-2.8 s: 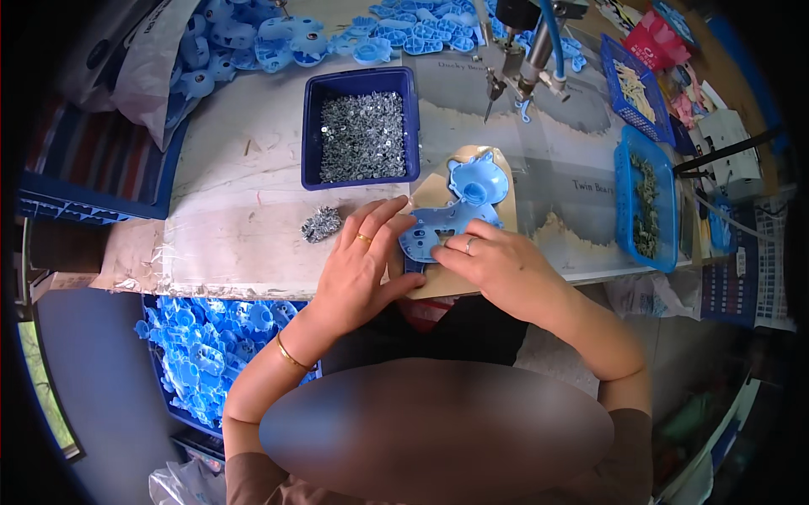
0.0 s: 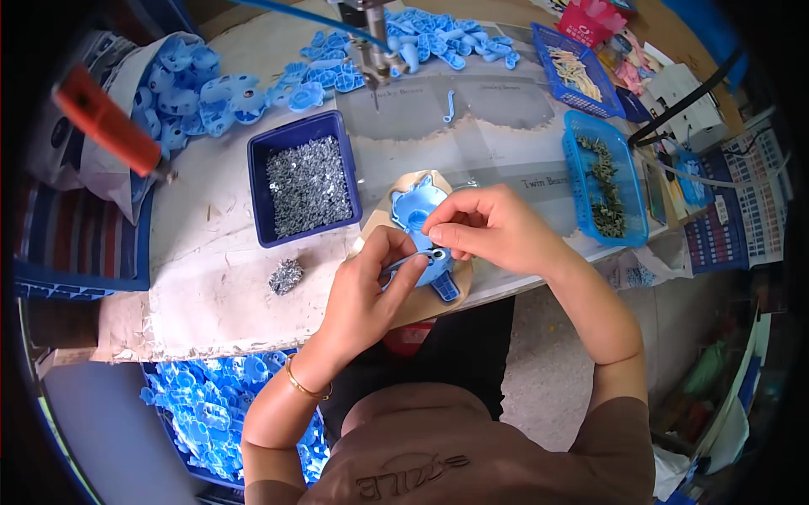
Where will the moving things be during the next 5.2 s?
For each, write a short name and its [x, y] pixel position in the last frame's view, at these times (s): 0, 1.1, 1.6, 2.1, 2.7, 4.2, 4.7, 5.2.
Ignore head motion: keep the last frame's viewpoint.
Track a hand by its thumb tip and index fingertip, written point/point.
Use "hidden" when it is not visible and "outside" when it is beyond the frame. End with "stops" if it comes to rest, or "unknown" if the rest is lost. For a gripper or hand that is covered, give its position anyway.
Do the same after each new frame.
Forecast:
blue animal toy shell: [420, 227] [408, 250] [410, 251] [410, 268] [440, 236] [415, 262] [406, 268] [391, 266]
orange electric screwdriver: [111, 121] [111, 121] [111, 121] [111, 121] [254, 59] [353, 140] [372, 148] [281, 136]
thin blue plastic lever: [417, 259] [398, 261] [401, 264] hidden hidden hidden hidden hidden
left hand: [420, 264]/[405, 256] [389, 274]/[379, 244] [386, 277]/[376, 261] [383, 262]/[370, 247] [350, 194]/[343, 184] [394, 291]/[359, 239] [395, 289]/[364, 247] [389, 290]/[353, 248]
right hand: [432, 238]/[427, 237] [431, 252]/[429, 238] [432, 262]/[429, 251] [171, 140]/[205, 37] [250, 96]/[259, 40] [316, 222]/[311, 187] [330, 225]/[324, 192] [271, 248]/[278, 182]

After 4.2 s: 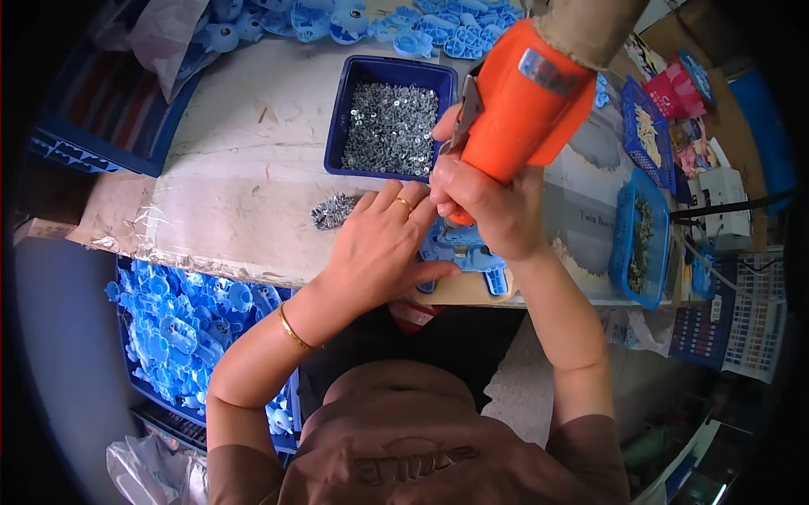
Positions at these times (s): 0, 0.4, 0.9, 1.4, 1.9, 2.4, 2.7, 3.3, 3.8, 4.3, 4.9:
blue animal toy shell: [460, 246] [447, 249] [436, 241] [474, 227] [474, 224] [475, 224] [342, 311] hidden hidden hidden hidden
orange electric screwdriver: [521, 111] [517, 123] [449, 67] outside stops
black pneumatic screwdriver with blue hose: [495, 29] [495, 29] [495, 29] [583, 56] [609, 164] [669, 125] outside outside stops
blue toy leg piece: hidden hidden hidden hidden hidden hidden hidden [507, 92] [536, 223] [431, 246] [437, 270]
blue toy leg piece: hidden hidden hidden hidden hidden hidden hidden hidden hidden [555, 89] [493, 267]
left hand: [444, 267]/[434, 204] [442, 266]/[430, 213] [440, 265]/[423, 210] [461, 287]/[467, 259] [465, 277]/[477, 258] [463, 278]/[473, 263] [316, 351]/[321, 326] [276, 321]/[276, 280] [495, 261]/[525, 232] [399, 287]/[430, 269] [364, 251]/[375, 234]
right hand: [437, 169]/[438, 131] [436, 178]/[443, 142] [429, 175]/[447, 109] unknown

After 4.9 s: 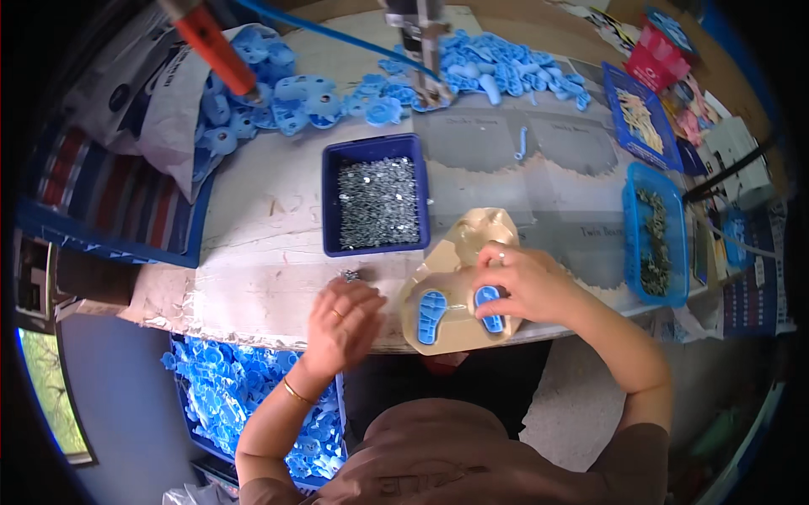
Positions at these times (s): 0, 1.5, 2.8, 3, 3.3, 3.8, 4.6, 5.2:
blue animal toy shell: hidden [397, 287] [471, 276] [472, 276] [478, 273] stops
thin blue plastic lever: [521, 143] [521, 143] [525, 137] [523, 132] [521, 167] [475, 278] [476, 293] [474, 292]
left hand: [375, 313]/[379, 298] [403, 356]/[413, 323] [431, 328]/[442, 285] [439, 326]/[447, 283] [448, 295]/[451, 244] [464, 293]/[473, 268] [478, 296]/[468, 290] [471, 296]/[462, 283]
right hand: [480, 319]/[479, 295] [528, 236]/[523, 227] [522, 155]/[517, 151] [516, 152]/[515, 148] [521, 169]/[522, 167] [634, 237]/[634, 222] [525, 270]/[521, 261] [493, 286]/[491, 287]

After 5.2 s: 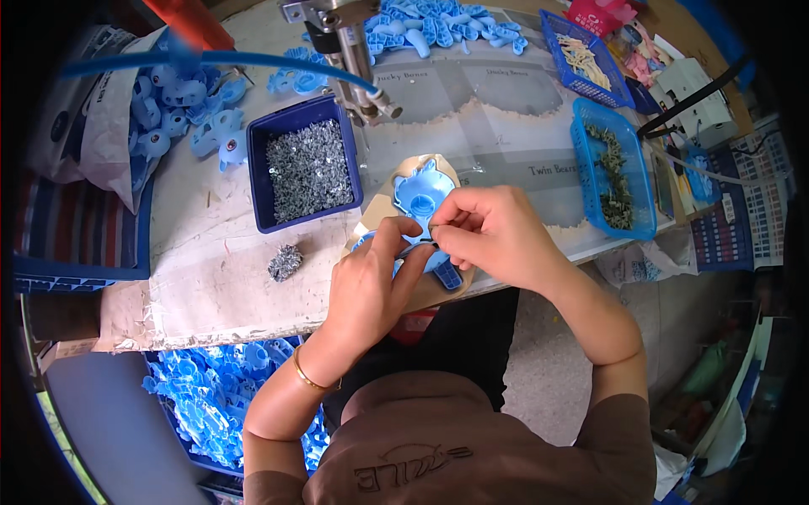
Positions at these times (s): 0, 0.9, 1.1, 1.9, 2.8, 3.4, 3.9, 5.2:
orange electric screwdriver: [192, 20] [192, 20] [192, 20] [192, 20] [303, 33] [325, 84] [358, 108] [134, 115]
blue animal toy shell: [420, 221] [409, 241] [409, 239] [386, 271] [372, 245] [372, 245] [372, 260] [397, 238]
left hand: [418, 250]/[406, 238] [386, 263]/[377, 229] [387, 262]/[380, 236] [389, 255]/[382, 235] [318, 191]/[317, 186] [371, 237]/[354, 224] [386, 280]/[357, 233] [393, 292]/[393, 264]
right hand: [438, 235]/[437, 236] [436, 238]/[434, 224] [437, 242]/[431, 228] [332, 226]/[323, 171] [269, 121]/[262, 77] [284, 189]/[266, 137] [306, 213]/[301, 174] unknown

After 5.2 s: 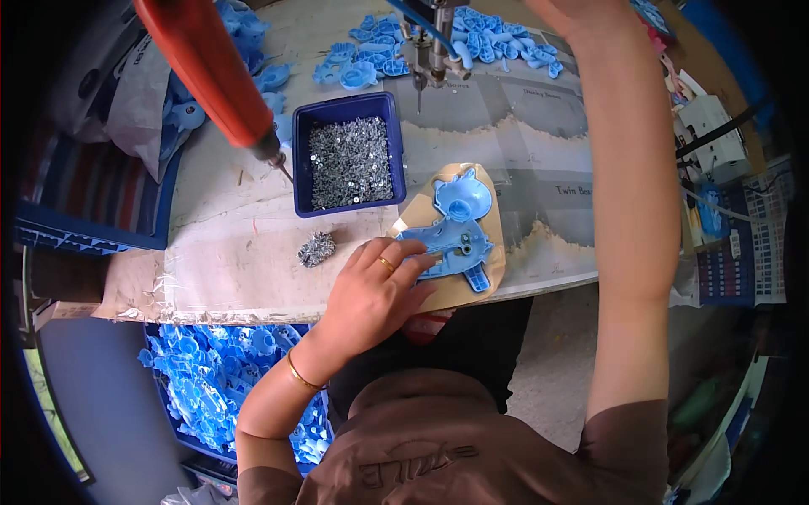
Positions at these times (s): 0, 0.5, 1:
black pneumatic screwdriver with blue hose: [427, 28] [546, 134] [524, 145]
left hand: [424, 289]/[430, 262] [447, 281]/[453, 264] [446, 277]/[452, 260]

